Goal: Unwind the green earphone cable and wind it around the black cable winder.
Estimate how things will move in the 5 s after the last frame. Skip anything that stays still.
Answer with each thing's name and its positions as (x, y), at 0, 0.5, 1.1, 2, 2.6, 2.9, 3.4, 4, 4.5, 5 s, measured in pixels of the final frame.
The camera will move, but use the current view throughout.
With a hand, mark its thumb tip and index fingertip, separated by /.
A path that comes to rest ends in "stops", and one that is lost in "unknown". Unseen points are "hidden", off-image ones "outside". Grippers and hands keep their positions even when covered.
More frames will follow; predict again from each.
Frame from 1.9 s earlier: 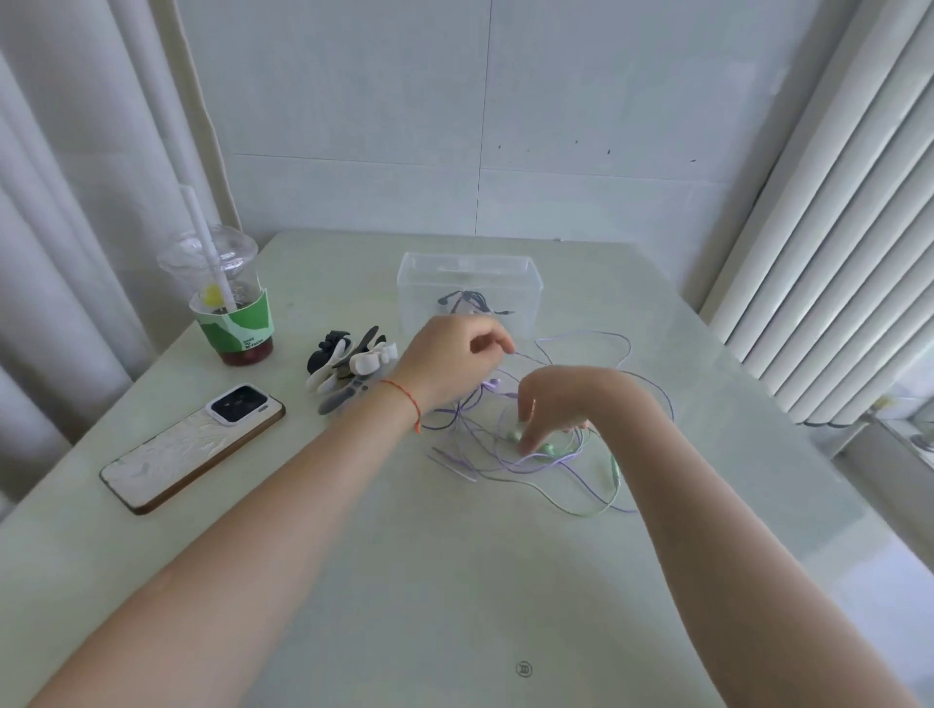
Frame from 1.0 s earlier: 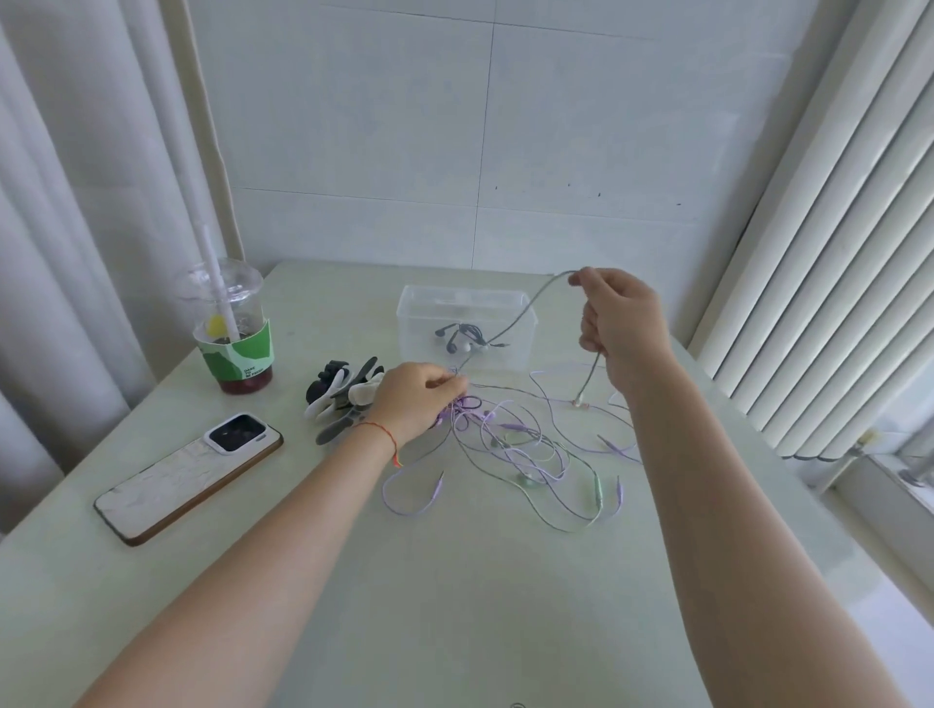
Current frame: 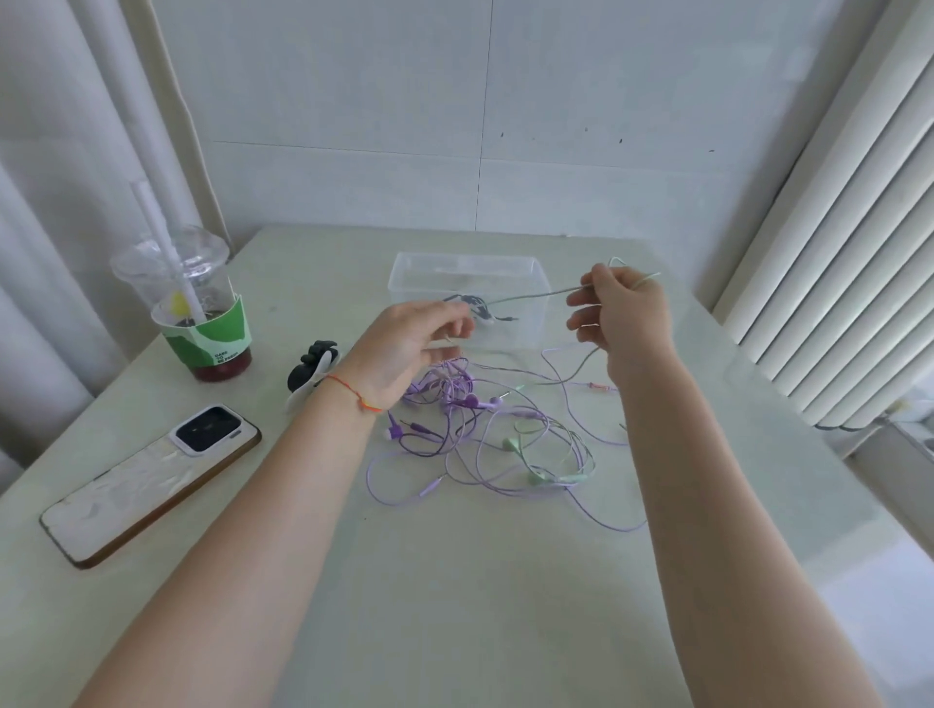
green earphones: (540, 401) (522, 420) (514, 414) (488, 381) (506, 320) (480, 343) (506, 368) (500, 357) (512, 349) (505, 357)
left hand: (471, 310)/(458, 336) (441, 307)/(460, 324) (461, 320)/(447, 349) (496, 316)/(460, 351) (451, 304)/(460, 326) (457, 296)/(468, 314) (474, 335)/(488, 301) (448, 330)/(459, 324) (426, 311)/(450, 315) (463, 318)/(461, 329)
right hand: (598, 274)/(585, 285) (599, 319)/(645, 308) (518, 296)/(519, 303) (488, 308)/(464, 320) (580, 293)/(580, 301) (506, 319)/(489, 309) (481, 324)/(478, 342) (494, 325)/(489, 342) (503, 309)/(503, 319) (507, 334)/(514, 343)

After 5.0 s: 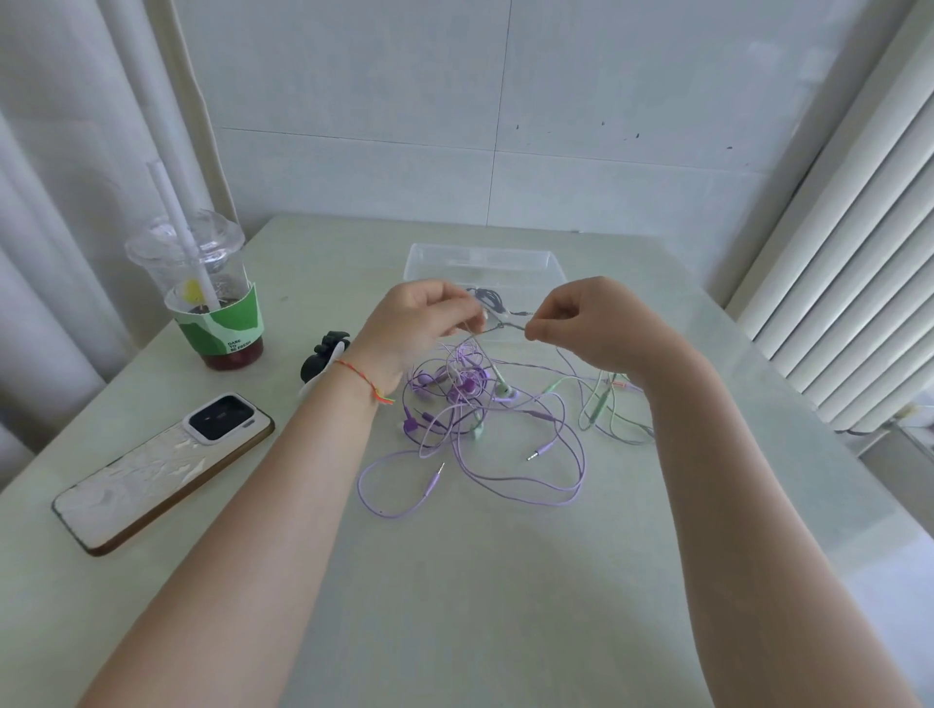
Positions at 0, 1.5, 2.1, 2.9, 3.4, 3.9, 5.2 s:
green earphones: (525, 350) (507, 290) (511, 347) (482, 358) (506, 354) (476, 308) (475, 301)
left hand: (484, 310)/(482, 320) (458, 272)/(471, 284) (502, 291)/(516, 315) (484, 313)/(489, 335) (516, 329)/(539, 342) (467, 271)/(490, 262) (468, 275)/(489, 264)
right hand: (527, 327)/(534, 336) (550, 289)/(547, 317) (499, 309)/(500, 331) (509, 317)/(488, 309) (531, 281)/(518, 290) (478, 347)/(465, 360) (478, 343)/(469, 364)

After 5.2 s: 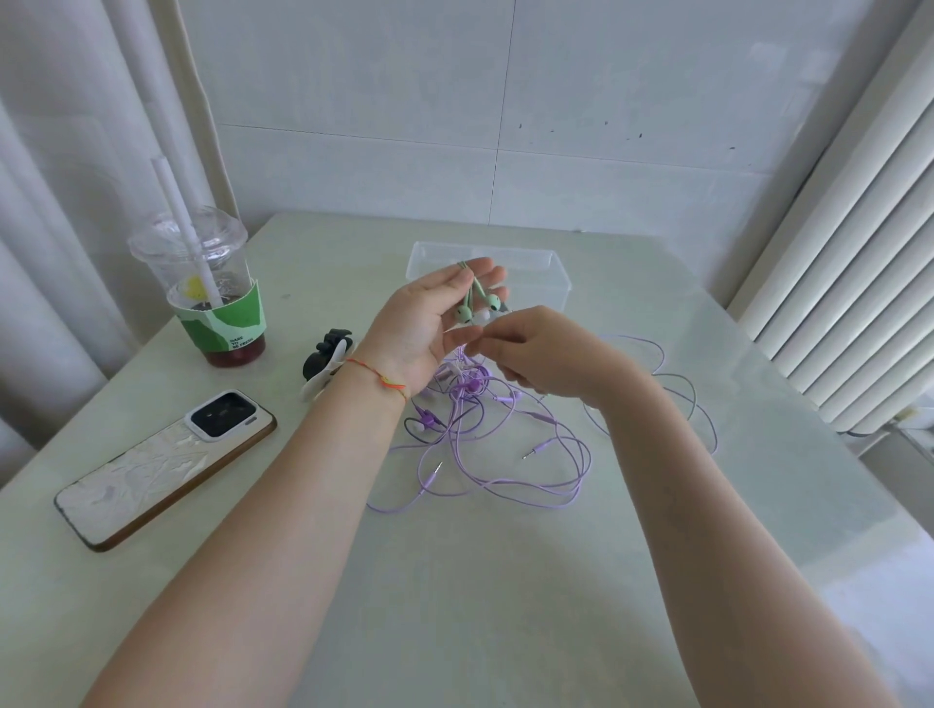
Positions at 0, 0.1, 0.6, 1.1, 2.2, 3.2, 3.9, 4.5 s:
green earphones: (479, 299) (476, 307) (490, 349) (482, 291) (507, 346) (466, 331) (502, 312) (476, 313)
left hand: (472, 273)/(493, 262) (473, 282)/(494, 274) (503, 318)/(519, 341) (472, 270)/(496, 251) (516, 311)/(534, 337) (476, 296)/(483, 316) (501, 281)/(532, 280) (478, 295)/(498, 296)
right hand: (481, 342)/(472, 363) (483, 342)/(476, 358) (511, 303)/(512, 309) (494, 332)/(490, 358) (536, 280)/(543, 293) (507, 318)/(503, 336) (525, 300)/(521, 320) (498, 327)/(501, 350)

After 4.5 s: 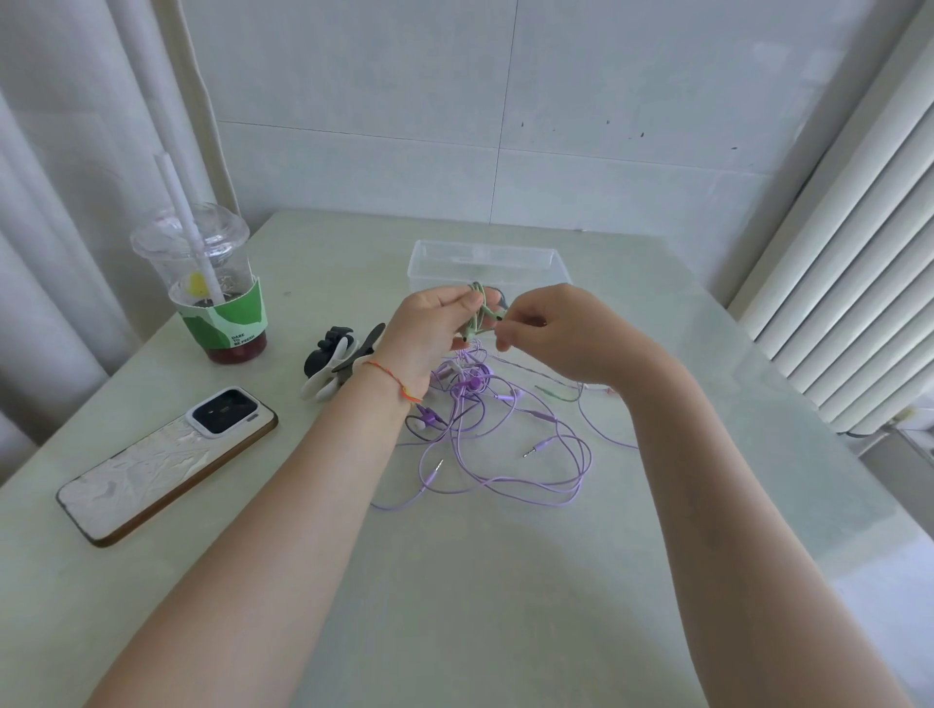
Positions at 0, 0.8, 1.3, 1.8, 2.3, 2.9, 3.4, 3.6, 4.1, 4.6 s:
green earphones: (477, 311) (517, 332) (486, 291) (482, 304) (507, 337) (475, 296) (479, 304) (479, 305) (507, 340) (487, 284)
left hand: (479, 293)/(499, 295) (520, 349)/(544, 328) (479, 273)/(507, 261) (482, 292)/(503, 283) (512, 314)/(538, 325) (471, 278)/(490, 268) (480, 294)/(498, 286) (479, 296)/(501, 291) (515, 315)/(536, 332) (475, 264)/(499, 252)
right hand: (499, 325)/(502, 348) (540, 277)/(534, 285) (488, 335)/(503, 366) (500, 316)/(500, 330) (535, 287)/(522, 297) (491, 330)/(488, 347) (503, 323)/(500, 340) (506, 321)/(504, 335) (534, 289)/(535, 296) (502, 333)/(486, 346)

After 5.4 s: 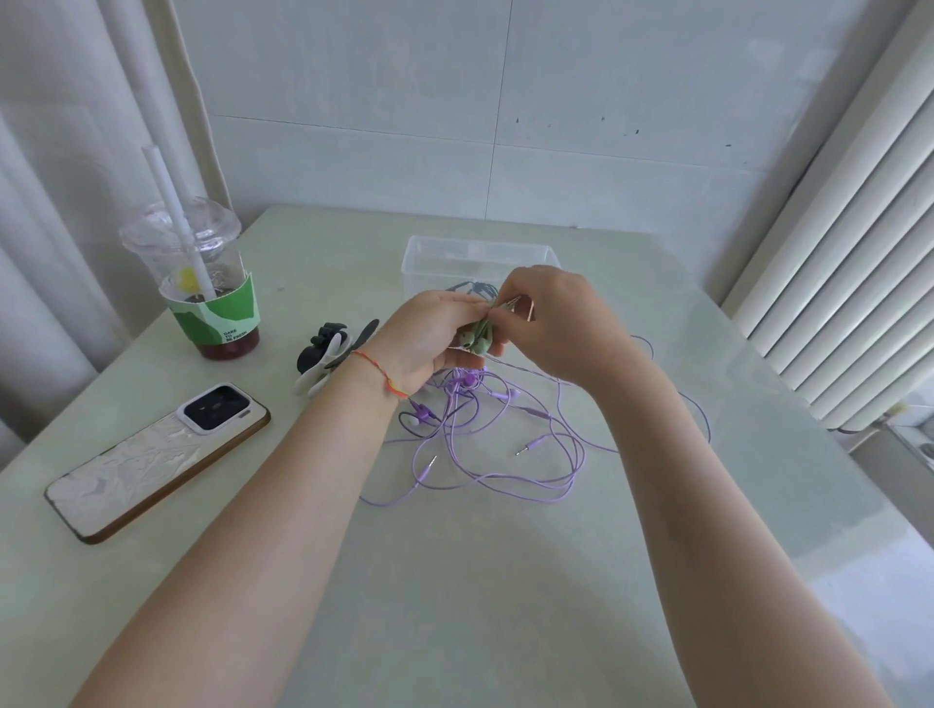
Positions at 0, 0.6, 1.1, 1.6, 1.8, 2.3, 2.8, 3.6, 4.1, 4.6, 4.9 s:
green earphones: (476, 336) (477, 335) (490, 344) (477, 354) (457, 350) (418, 341) (447, 322) (432, 334) (472, 283) (502, 296) (502, 297)
black cable winder: (365, 334) (365, 334) (365, 334) (365, 334) (365, 334) (365, 334) (365, 334) (375, 333) (422, 316) (485, 348) (517, 329)
off-white cable winder: hidden hidden hidden hidden hidden (385, 351) (393, 288) (406, 355) stops
left hand: (489, 308)/(507, 326) (493, 310)/(507, 323) (493, 315)/(502, 321) (477, 326)/(485, 335) (443, 324)/(457, 327) (394, 371)/(380, 350) (376, 291)/(366, 331) (372, 340)/(375, 340) (451, 305)/(451, 292) (492, 325)/(520, 349) (509, 341)/(527, 353)
right hand: (492, 306)/(498, 302) (497, 314)/(494, 306) (497, 319)/(499, 312) (486, 332)/(484, 327) (467, 330)/(468, 328) (433, 318)/(433, 318) (465, 306)/(465, 309) (450, 317)/(448, 320) (489, 272)/(485, 275) (517, 287)/(516, 301) (525, 294)/(519, 302)

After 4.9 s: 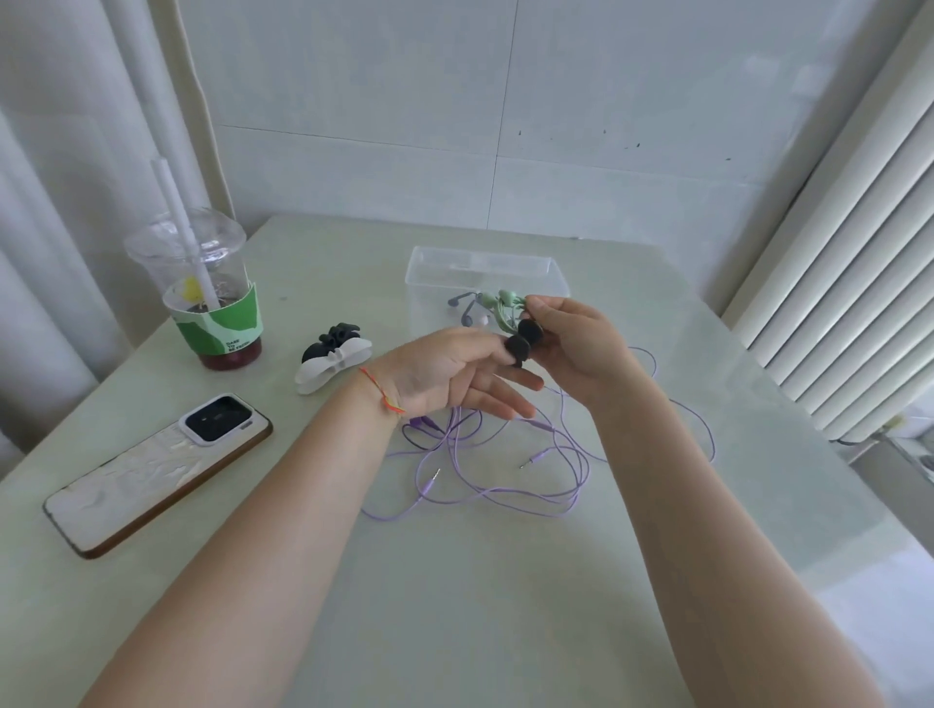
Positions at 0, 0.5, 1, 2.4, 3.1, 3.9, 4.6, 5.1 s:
green earphones: (506, 309) (530, 316) (536, 311) (514, 311) (502, 321) stops
black cable winder: (522, 342) (539, 370) (536, 386) (487, 353) (495, 349) (487, 343) (488, 347) (488, 352)
left hand: (514, 354)/(531, 365) (523, 372)/(525, 351) (529, 391)/(559, 360) (496, 319)/(496, 340) (498, 335)/(507, 314) (493, 337)/(499, 319) (496, 338)/(504, 332) (500, 340)/(494, 314)
right hand: (529, 306)/(524, 315) (547, 324)/(543, 325) (548, 317)/(539, 323) (531, 295)/(529, 298) (519, 304)/(521, 304) (510, 303)/(513, 307) (512, 302)/(506, 300) (511, 316)/(512, 321)

